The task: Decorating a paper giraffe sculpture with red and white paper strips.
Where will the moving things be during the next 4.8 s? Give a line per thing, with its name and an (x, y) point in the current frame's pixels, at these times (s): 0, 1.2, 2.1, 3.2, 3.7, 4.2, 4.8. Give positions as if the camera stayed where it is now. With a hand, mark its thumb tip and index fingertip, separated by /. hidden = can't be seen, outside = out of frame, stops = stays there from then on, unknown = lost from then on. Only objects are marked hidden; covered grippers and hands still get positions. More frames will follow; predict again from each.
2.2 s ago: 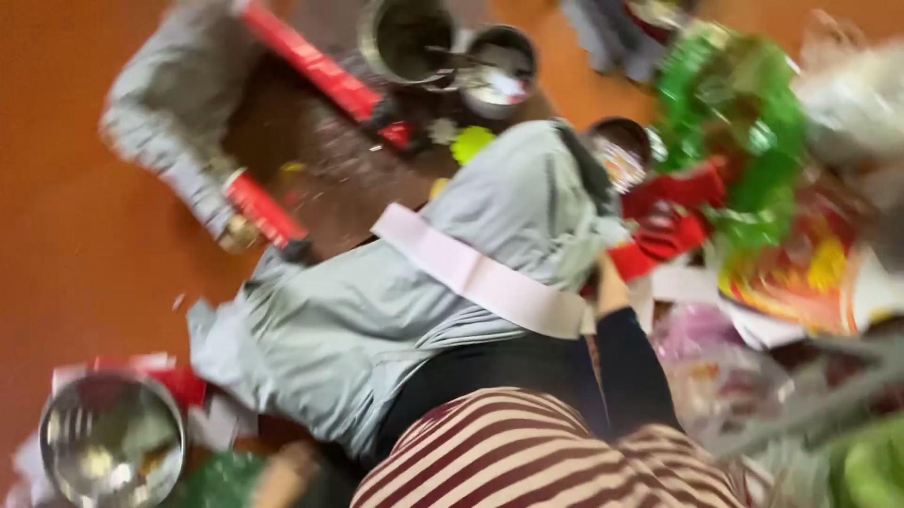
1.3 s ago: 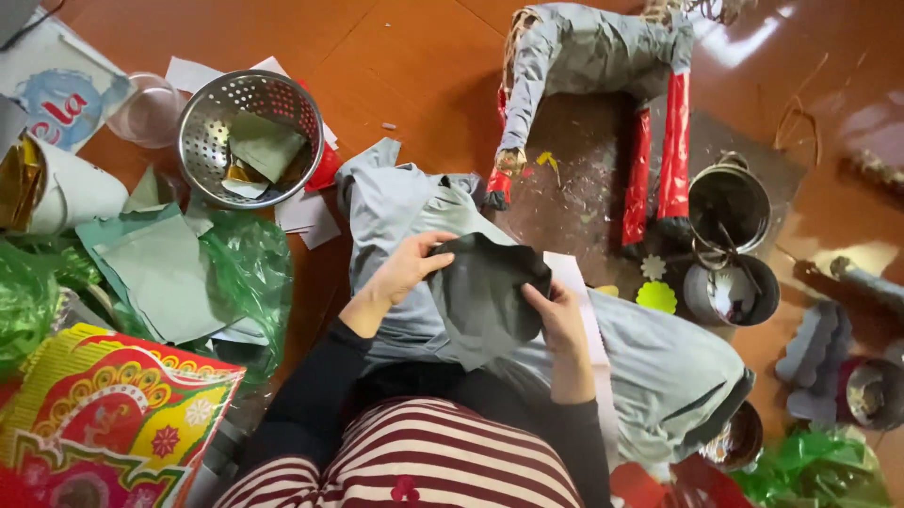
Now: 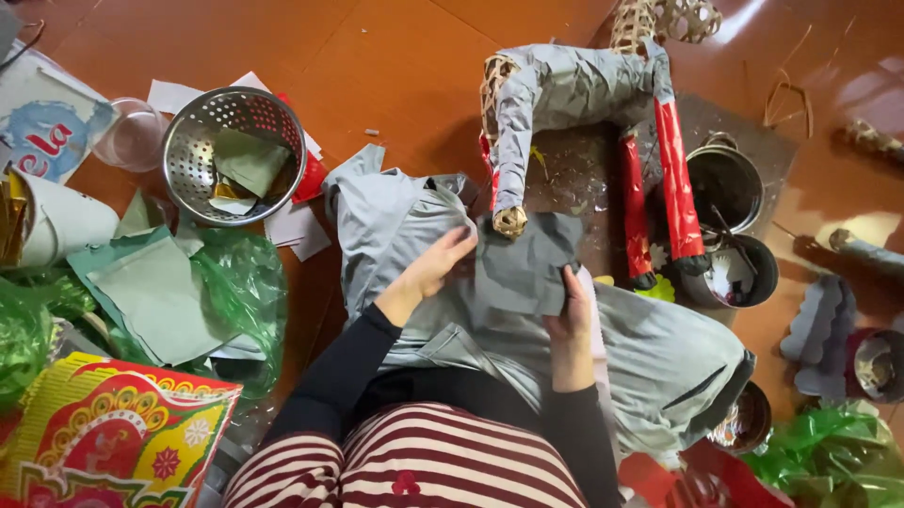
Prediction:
paper-covered woven giraffe sculpture: (576, 87) (576, 87) (567, 96) (570, 103) (574, 106) (562, 127) (558, 130)
black paper sheet: (527, 265) (484, 240) (500, 209) (519, 229) (525, 245) (533, 249) (528, 240)
left hand: (473, 234)/(477, 225) (456, 222)/(472, 228) (502, 219)/(505, 211) (522, 202)/(501, 175) (530, 216)/(506, 188) (530, 220)/(510, 194) (528, 224)/(512, 203)
right hand: (569, 268)/(559, 253) (574, 271)/(575, 265) (524, 204)/(531, 204) (555, 277)/(572, 244) (554, 282)/(556, 272) (524, 274)/(520, 276) (534, 249)/(539, 233)

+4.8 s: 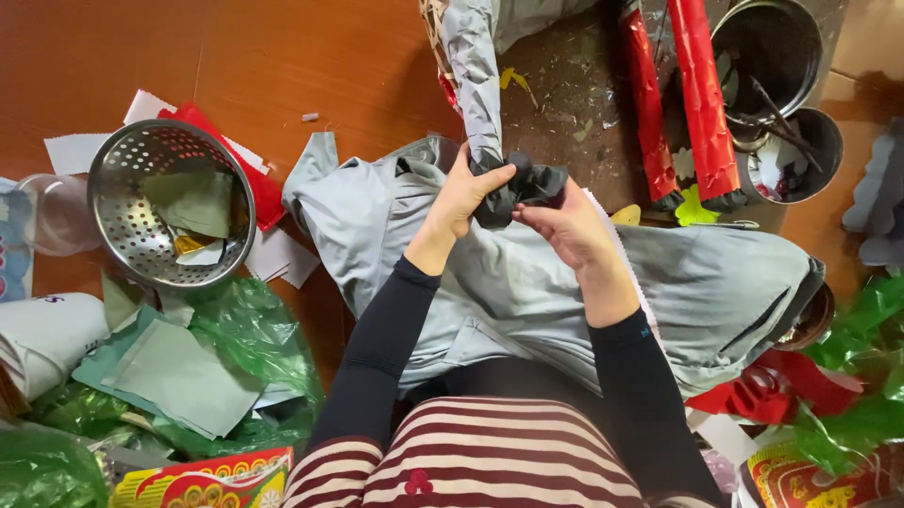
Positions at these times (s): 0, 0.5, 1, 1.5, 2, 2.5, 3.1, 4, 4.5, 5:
paper-covered woven giraffe sculpture: (523, 17) (520, 25) (507, 30) (507, 30) outside outside (479, 103) stops
black paper sheet: (516, 186) (501, 197) (481, 252) (465, 246) (468, 247) (466, 249) (464, 238) (506, 218) (503, 208) (488, 235)
left hand: (510, 168)/(487, 136) (507, 170)/(486, 142) (459, 223)/(464, 202) (471, 201)/(458, 170) (495, 200)/(490, 168) (500, 204)/(502, 181) (451, 208)/(447, 185) (444, 210)/(447, 191) (451, 231)/(437, 191) (426, 233)/(412, 181)
right hand: (524, 203)/(527, 177) (512, 177)/(527, 165) (529, 283)/(526, 276) (501, 200)/(496, 167) (498, 206)/(489, 175) (500, 200)/(493, 179) (514, 227)/(503, 211) (538, 212)/(543, 206) (582, 194)/(593, 185) (552, 228)/(546, 199)

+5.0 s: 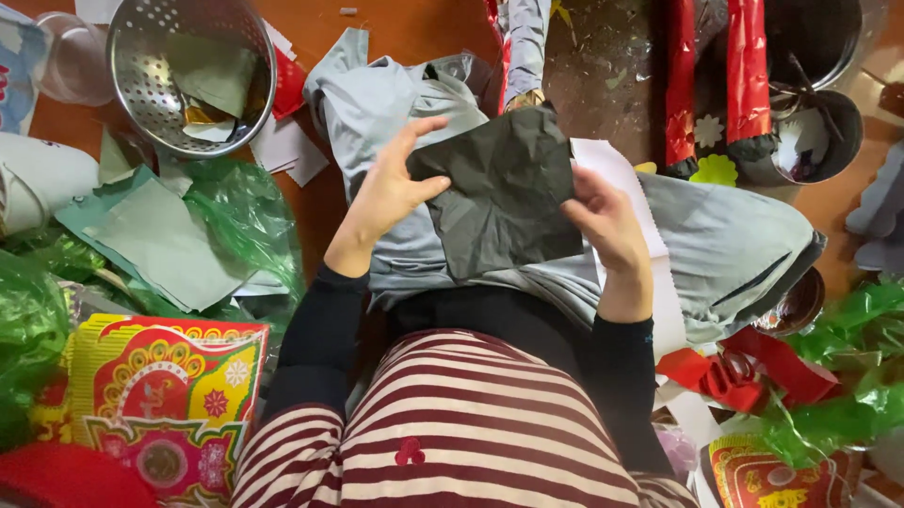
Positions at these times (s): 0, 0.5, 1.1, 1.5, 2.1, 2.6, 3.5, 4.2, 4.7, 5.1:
black paper sheet: (501, 193) (515, 168) (514, 169) (538, 171) (526, 149) (528, 145) (521, 185) (538, 154) (496, 145) (524, 150)
left hand: (441, 178)/(438, 119) (466, 206)/(472, 176) (464, 204)/(471, 194) (465, 211)/(485, 209) (490, 191)/(490, 185) (492, 194)/(495, 183) (468, 189)/(468, 187) (490, 137)/(502, 131) (479, 141)/(504, 139) (520, 173)/(520, 157)
right hand: (564, 201)/(564, 171) (561, 192)/(561, 177) (568, 206)/(574, 202) (582, 182)/(588, 192) (600, 175)/(616, 172) (528, 188)/(533, 189) (538, 222)/(539, 197) (572, 179)/(568, 180) (537, 194)/(536, 175) (555, 136)/(565, 133)

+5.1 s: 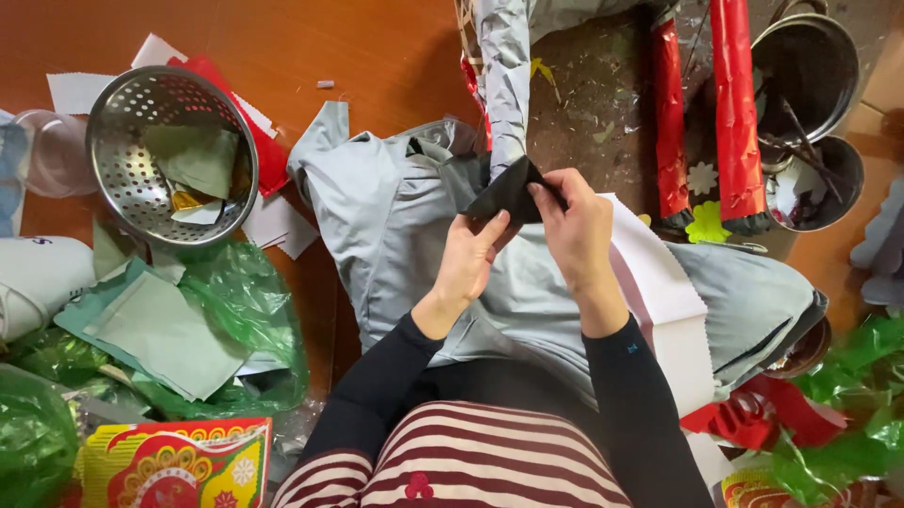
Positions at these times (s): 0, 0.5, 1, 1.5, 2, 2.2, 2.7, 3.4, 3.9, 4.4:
paper-covered woven giraffe sculpture: (537, 17) (537, 17) (534, 19) (529, 25) (534, 11) outside outside outside outside outside
red and white paper strip: (667, 303) (667, 303) (667, 303) (667, 303) (667, 303) (667, 303) (667, 303) (667, 303) (667, 303) (645, 296)
left hand: (503, 216)/(504, 197) (497, 228)/(502, 214) (499, 183)/(506, 174) (517, 158)/(483, 124) (522, 176)/(495, 122) (523, 172)/(498, 122) (526, 170)/(502, 123) (527, 166)/(491, 115) (534, 167)/(518, 125) (532, 162)/(517, 134)
right hand: (535, 184)/(546, 180) (535, 190)/(543, 182) (528, 178)/(535, 175) (518, 169)/(521, 167) (577, 182)/(563, 174) (528, 218)/(529, 202) (532, 169)/(529, 172) (525, 160)/(529, 156) (541, 159)/(532, 169) (600, 264)/(635, 232)

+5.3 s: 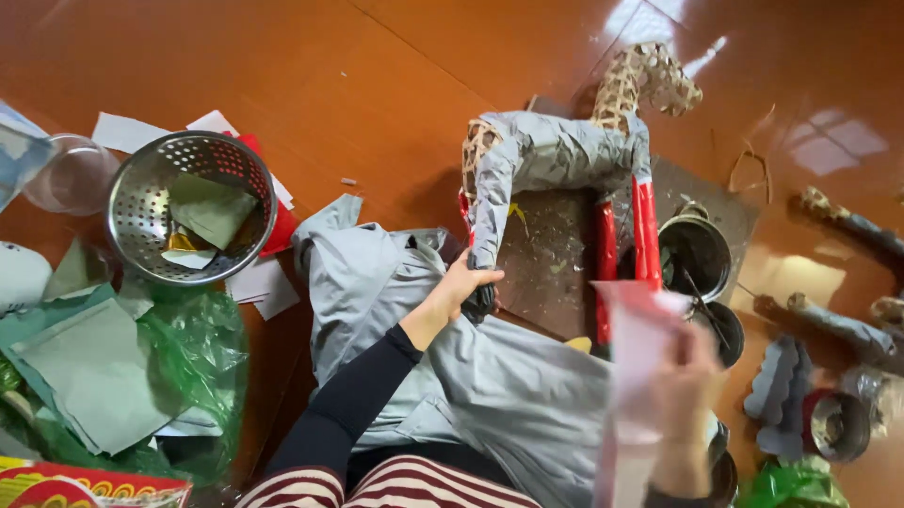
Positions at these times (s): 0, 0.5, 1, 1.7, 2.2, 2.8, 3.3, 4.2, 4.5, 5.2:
paper-covered woven giraffe sculpture: (554, 152) (573, 145) (584, 154) (587, 144) (584, 147) (566, 156) (548, 151) (553, 162) stops
red and white paper strip: (636, 374) (714, 325) (652, 362) (701, 334) (655, 333) (679, 359) (562, 329) (549, 337) (556, 313) (563, 317)
red and white paper strip: hidden hidden (641, 474) (608, 384) stops
left hand: (500, 276)/(490, 254) (497, 279)/(487, 260) (491, 276)/(484, 263) (486, 275)/(481, 266) (495, 276)/(487, 260) (493, 264)/(483, 260) (468, 249)/(482, 244) (455, 261)/(458, 259) (443, 258)/(452, 264) (453, 263)/(451, 248)
right hand: (665, 339)/(667, 329) (760, 242)/(768, 250) (616, 342)/(611, 304) (721, 247)/(729, 247) (636, 257)/(645, 244) (682, 258)/(674, 244) (487, 275)/(477, 248) (509, 288)/(492, 300) (515, 277)/(513, 270) (511, 275)/(515, 267)

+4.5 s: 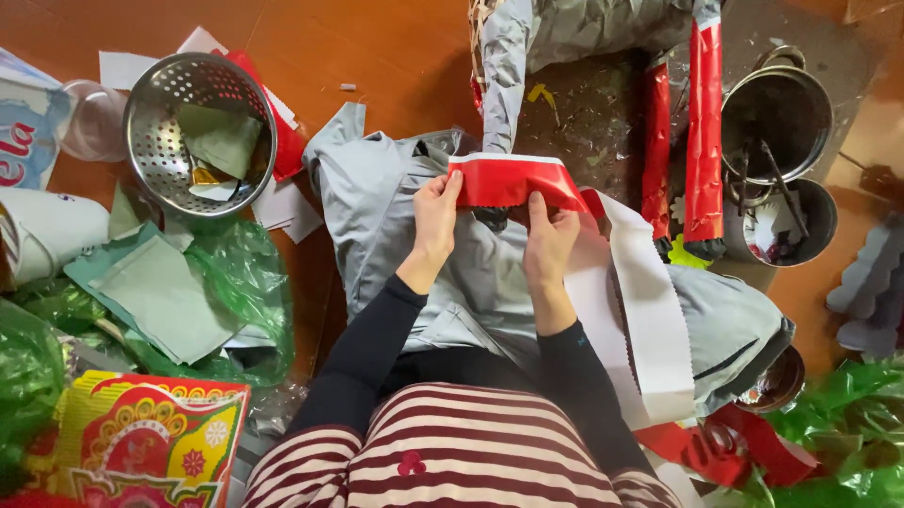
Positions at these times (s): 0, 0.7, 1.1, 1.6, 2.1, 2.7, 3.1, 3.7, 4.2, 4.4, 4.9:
paper-covered woven giraffe sculpture: (586, 28) (587, 34) (580, 35) (568, 21) (575, 35) (601, 44) (587, 34) (595, 2) (596, 6) (592, 13) (588, 15)
black paper sheet: (490, 216) (490, 216) (492, 223) (491, 229) stops
red and white paper strip: (572, 240) (580, 245) (577, 245) (651, 157) (656, 171) (433, 152) (524, 157) (612, 153) (551, 155) (484, 155) (474, 161)
left hand: (456, 173)/(469, 178) (465, 179)/(462, 161) (507, 206)/(491, 160) (504, 203)/(491, 171) (488, 187)/(504, 175) (425, 144)/(368, 103) (574, 125)/(582, 106) (511, 180)/(480, 130) (510, 187)/(476, 136) (473, 156)/(424, 104) (476, 182)/(474, 198)
right hand: (534, 192)/(533, 182) (531, 189)/(537, 178) (529, 190)/(537, 179) (647, 238)/(679, 219) (506, 172)/(522, 155) (496, 170)/(492, 166) (495, 198)/(511, 166) (532, 182)/(520, 186) (514, 122)/(483, 135) (515, 130)/(480, 140) (525, 122)/(485, 126)

